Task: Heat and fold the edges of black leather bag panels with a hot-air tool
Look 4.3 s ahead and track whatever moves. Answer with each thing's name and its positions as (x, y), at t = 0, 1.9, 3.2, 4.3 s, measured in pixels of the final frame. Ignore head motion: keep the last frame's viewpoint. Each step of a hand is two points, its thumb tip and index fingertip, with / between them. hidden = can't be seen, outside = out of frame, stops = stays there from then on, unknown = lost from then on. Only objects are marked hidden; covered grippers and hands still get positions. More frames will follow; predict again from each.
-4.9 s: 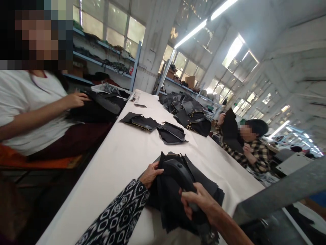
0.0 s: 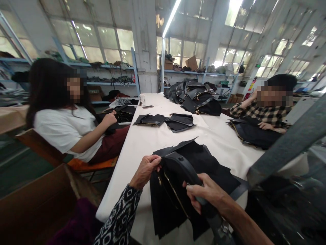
black hot-air tool: (190, 176) outside (239, 232) (237, 199)
black bag panel with gold zipper: (200, 170) (193, 168) (190, 165) (190, 161)
left hand: (163, 158)/(162, 165) (200, 205)/(206, 200) (197, 196)/(200, 200) (195, 195)/(199, 198)
right hand: (186, 187)/(185, 189) outside outside (236, 217)/(231, 214)

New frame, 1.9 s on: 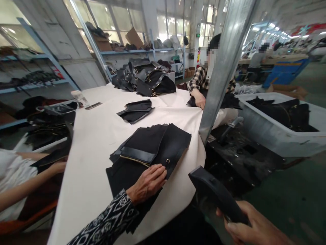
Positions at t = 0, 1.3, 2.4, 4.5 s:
black hot-air tool: (218, 195) (193, 183) (186, 160) (197, 173)
black bag panel with gold zipper: (150, 151) (145, 150) (144, 147) (140, 151)
left hand: (164, 180)/(168, 173) (157, 175)/(161, 176) (155, 175)/(159, 176) (163, 166)/(166, 156)
right hand: (224, 220)/(218, 212) (193, 198)/(194, 197) (184, 175)/(185, 174) (196, 196)/(196, 189)

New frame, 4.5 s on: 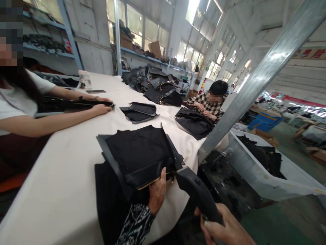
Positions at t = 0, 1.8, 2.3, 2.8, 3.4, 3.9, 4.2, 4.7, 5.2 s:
black hot-air tool: (201, 195) (187, 175) (171, 185) (151, 198) (150, 176) (135, 193) (138, 193) (143, 184) (147, 174)
black bag panel with gold zipper: (140, 155) hidden (144, 162) (143, 162) (138, 159) (142, 161) (143, 160) (143, 161) (147, 165)
right hand: (201, 219)/(196, 212) (183, 184)/(188, 198) unknown

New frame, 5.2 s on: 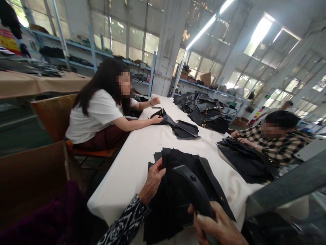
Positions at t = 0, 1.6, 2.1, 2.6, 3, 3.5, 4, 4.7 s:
black hot-air tool: (197, 191) hidden hidden (251, 230) (218, 183) (229, 179) outside outside
black bag panel with gold zipper: (191, 182) (187, 187) (177, 184) (180, 189) (175, 182) (181, 165) (179, 180) (178, 184)
left hand: (169, 169)/(169, 155) (162, 173)/(166, 163) (169, 150)/(169, 146) (199, 171)/(203, 170) (198, 170)/(201, 165) (196, 172)/(194, 164) (205, 180)/(199, 171) (192, 241)/(205, 235)

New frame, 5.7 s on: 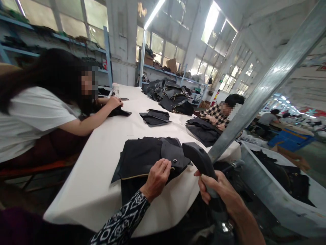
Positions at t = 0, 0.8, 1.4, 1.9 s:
black hot-air tool: (204, 165) (204, 181) (209, 184) (204, 181)
left hand: (169, 169)/(172, 162) (169, 177)/(172, 171) (176, 178)/(178, 168) (158, 155)/(154, 162)
right hand: (200, 176)/(198, 180) (204, 194)/(201, 195) (208, 194)/(204, 196) (205, 194)/(199, 197)

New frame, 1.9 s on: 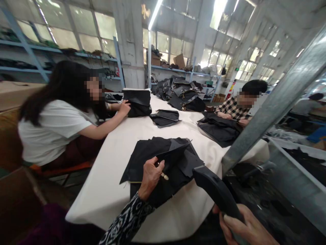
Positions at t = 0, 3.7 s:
black bag panel with gold zipper: (155, 160) (121, 169)
left hand: (165, 160)/(161, 168) (145, 159)/(142, 151)

